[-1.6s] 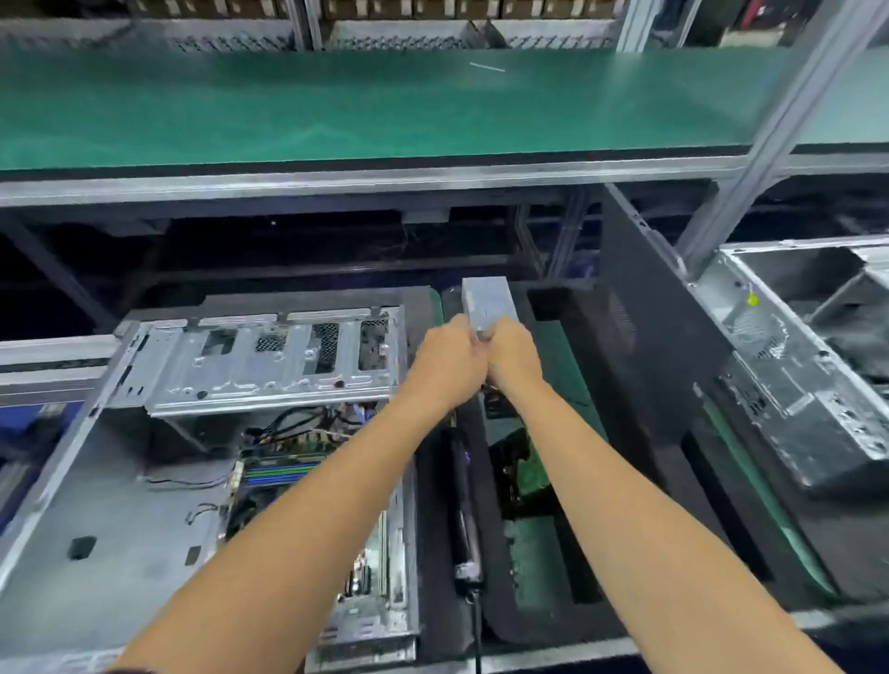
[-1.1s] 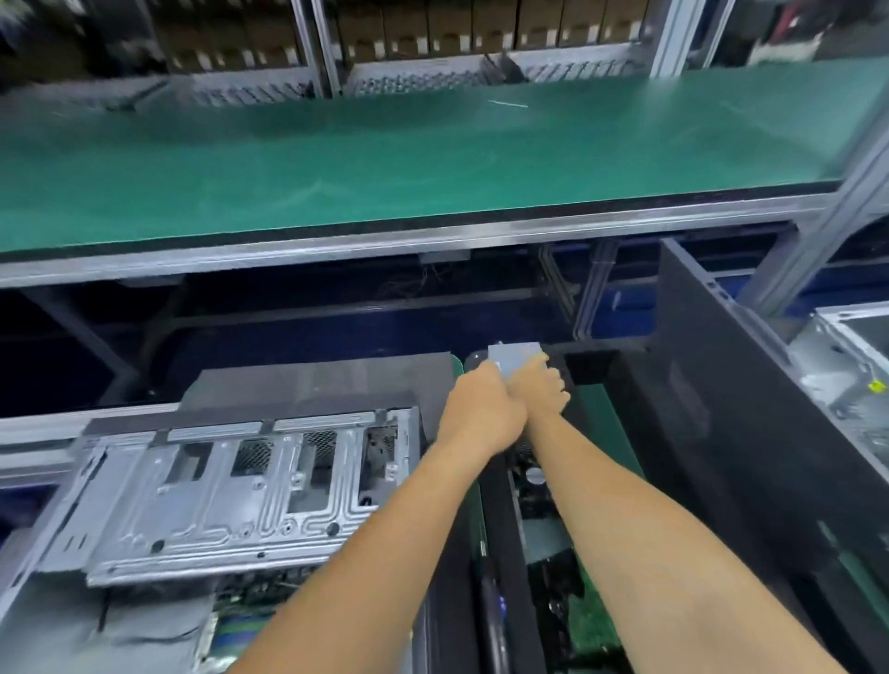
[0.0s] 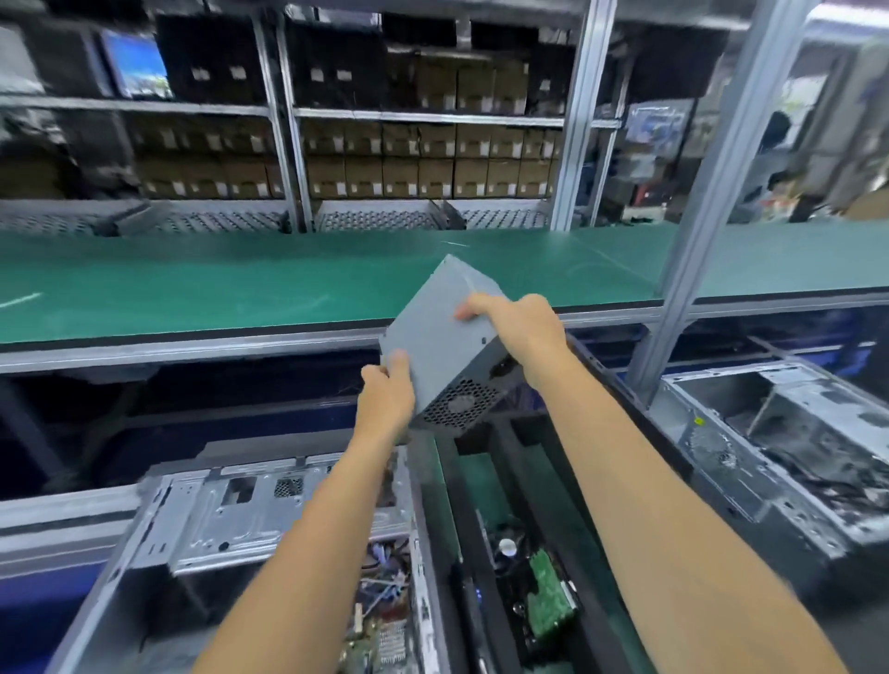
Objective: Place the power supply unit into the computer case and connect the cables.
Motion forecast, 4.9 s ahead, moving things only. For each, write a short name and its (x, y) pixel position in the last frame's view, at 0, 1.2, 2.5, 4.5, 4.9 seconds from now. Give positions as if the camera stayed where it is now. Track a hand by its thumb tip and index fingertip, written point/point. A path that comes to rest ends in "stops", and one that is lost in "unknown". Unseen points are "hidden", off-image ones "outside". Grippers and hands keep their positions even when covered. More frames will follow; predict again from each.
gray metal power supply unit with attached cables: (447, 347) outside outside outside outside
left hand: (395, 348)/(393, 373) (68, 615)/(10, 554) outside/(108, 665) (199, 652)/(167, 639) (188, 639)/(153, 643)
right hand: (456, 308)/(489, 323) (152, 589)/(163, 588) (130, 628)/(154, 631) (246, 615)/(251, 602) unknown

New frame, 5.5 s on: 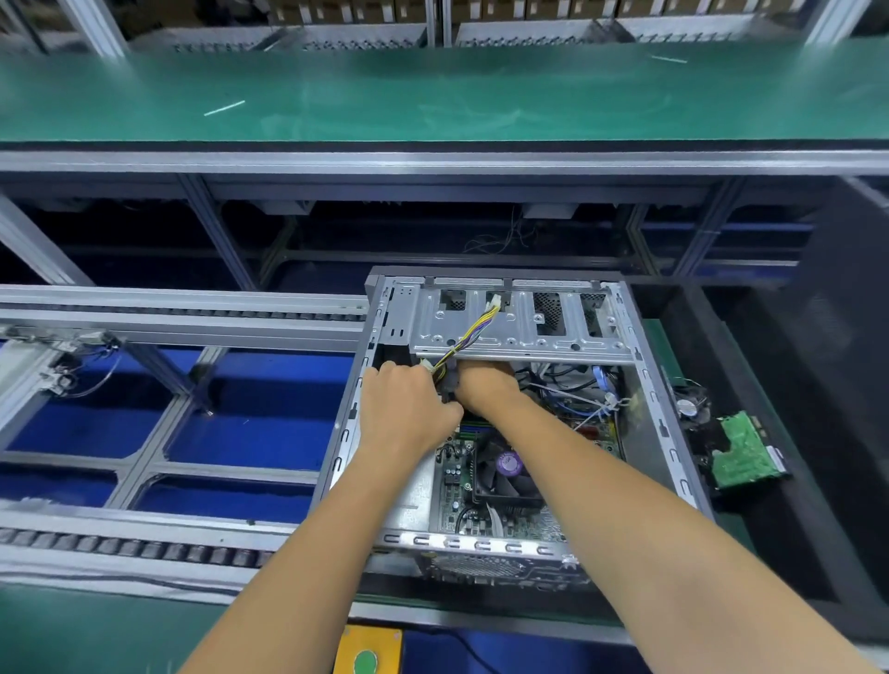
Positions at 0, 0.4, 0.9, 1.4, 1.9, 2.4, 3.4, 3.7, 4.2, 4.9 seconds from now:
bundle of blue and black cables: (586, 389) (586, 389) (586, 389) (586, 389) (586, 389) (586, 389) (596, 402) (588, 409) (598, 405) (592, 402)
left hand: (446, 397)/(422, 393) (448, 394)/(422, 392) (446, 397)/(418, 398) (445, 396)/(421, 397) (445, 395)/(420, 396) (491, 319)/(492, 364) (552, 402)/(572, 413) (554, 400)/(578, 398) (608, 432)/(581, 384) (580, 406)/(554, 387)
right hand: (451, 383)/(452, 377) (450, 396)/(454, 397) (485, 378)/(486, 371) (497, 378)/(505, 363) (481, 390)/(470, 375) (543, 270)/(540, 291) (618, 339)/(646, 348) (596, 412)/(599, 411) (634, 393)/(623, 404) (623, 374)/(598, 380)

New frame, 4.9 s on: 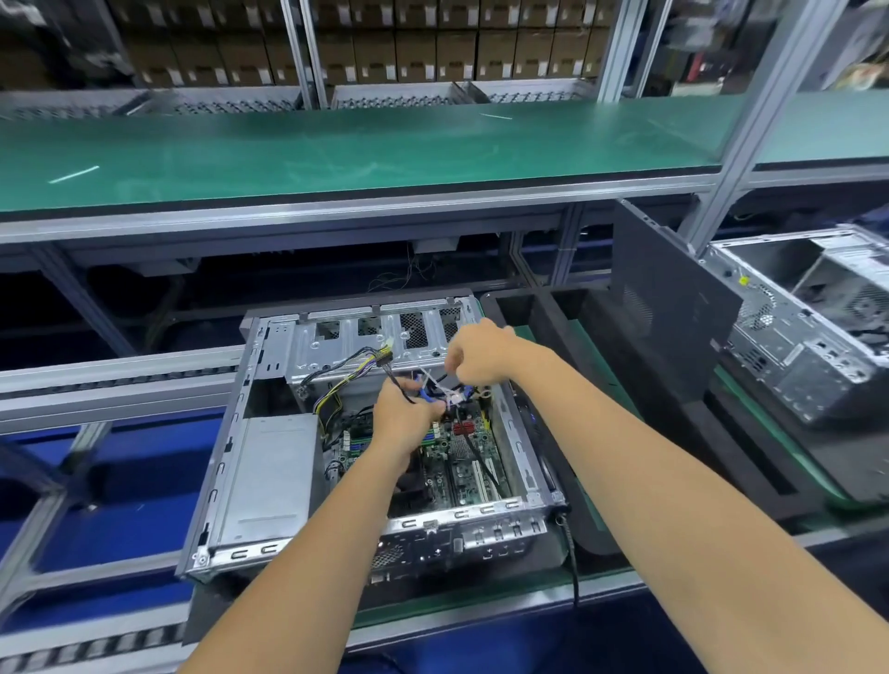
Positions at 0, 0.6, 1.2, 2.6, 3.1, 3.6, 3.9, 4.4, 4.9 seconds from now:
left hand: (441, 402)/(418, 391) (219, 363)/(215, 388) outside outside outside outside outside outside outside
right hand: (464, 367)/(449, 376) (224, 336)/(227, 360) outside outside outside outside outside outside outside

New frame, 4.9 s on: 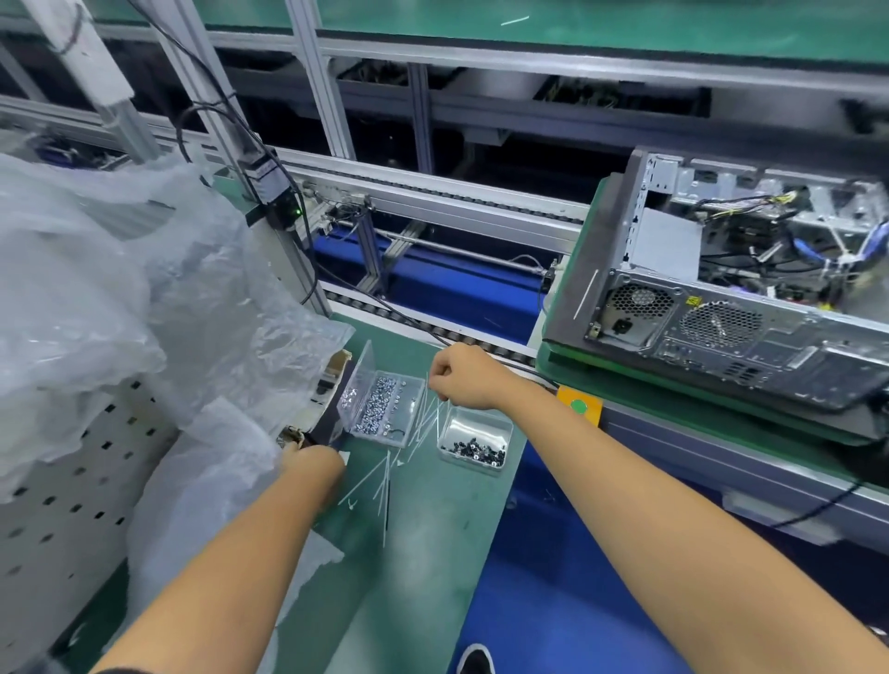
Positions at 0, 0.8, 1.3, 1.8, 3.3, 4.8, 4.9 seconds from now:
gray metal power supply unit with attached cables: (663, 253) (663, 253) (663, 253) (663, 253) (663, 253) (646, 268) (645, 273)
translucent plastic bag: (222, 521) (370, 394) (327, 308) (340, 348) (454, 378) hidden hidden
left hand: (316, 498)/(323, 451) (389, 279)/(388, 243) (303, 227)/(327, 219) (325, 252)/(368, 242) (704, 256)/(719, 256) (715, 227)/(686, 228) (710, 241)/(691, 232)
right hand: (441, 375)/(436, 387) (446, 283)/(454, 297) (418, 230)/(412, 208) (388, 293)/(396, 299) (762, 268)/(761, 265) (693, 221)/(691, 230) (699, 240)/(705, 236)

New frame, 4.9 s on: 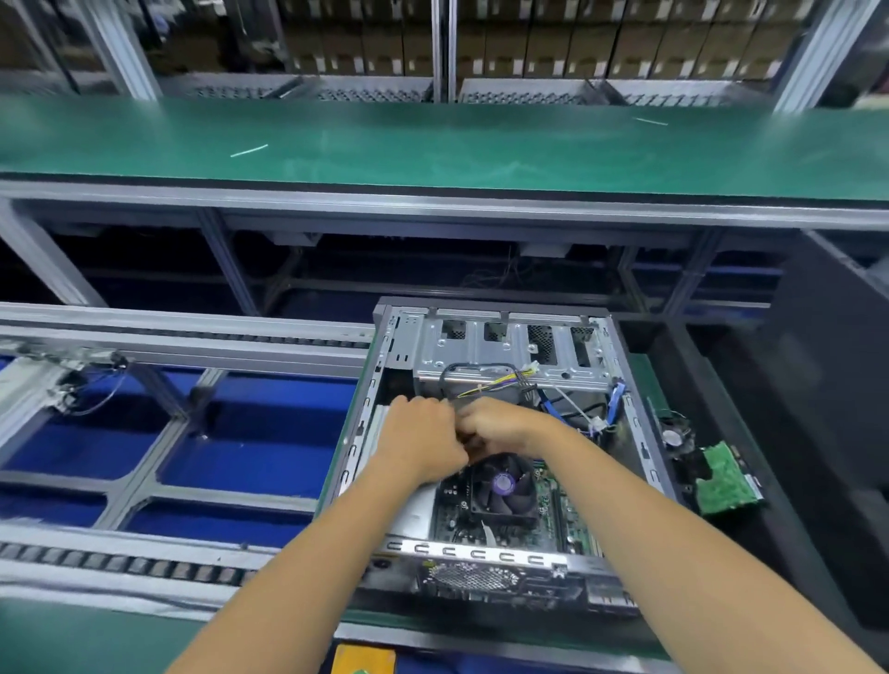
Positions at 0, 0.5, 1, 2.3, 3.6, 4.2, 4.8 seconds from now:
left hand: (460, 432)/(443, 416) (448, 415)/(437, 418) (442, 416)/(436, 413) (451, 393)/(425, 409) (457, 394)/(429, 409) (443, 399)/(423, 420) (440, 396)/(424, 413)
right hand: (452, 428)/(451, 432) (437, 417)/(431, 438) (459, 450)/(436, 443) (459, 420)/(450, 430) (444, 444)/(444, 457) (450, 450)/(452, 450) (449, 464)/(447, 453)

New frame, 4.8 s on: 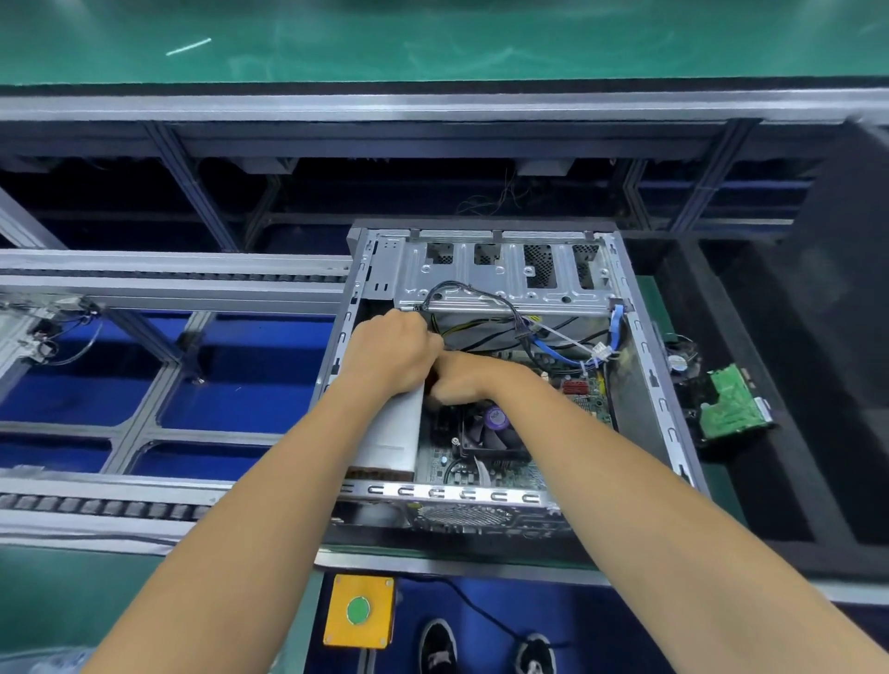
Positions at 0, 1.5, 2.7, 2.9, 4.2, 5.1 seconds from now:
left hand: (425, 329)/(408, 347) (447, 332)/(425, 341) (421, 357)/(410, 358) (424, 355)/(412, 357) (438, 346)/(432, 347) (440, 347)/(436, 347)
right hand: (439, 401)/(436, 390) (437, 340)/(442, 356) (428, 417)/(410, 378) (422, 413)/(415, 380) (403, 394)/(391, 376) (401, 388)/(391, 366)

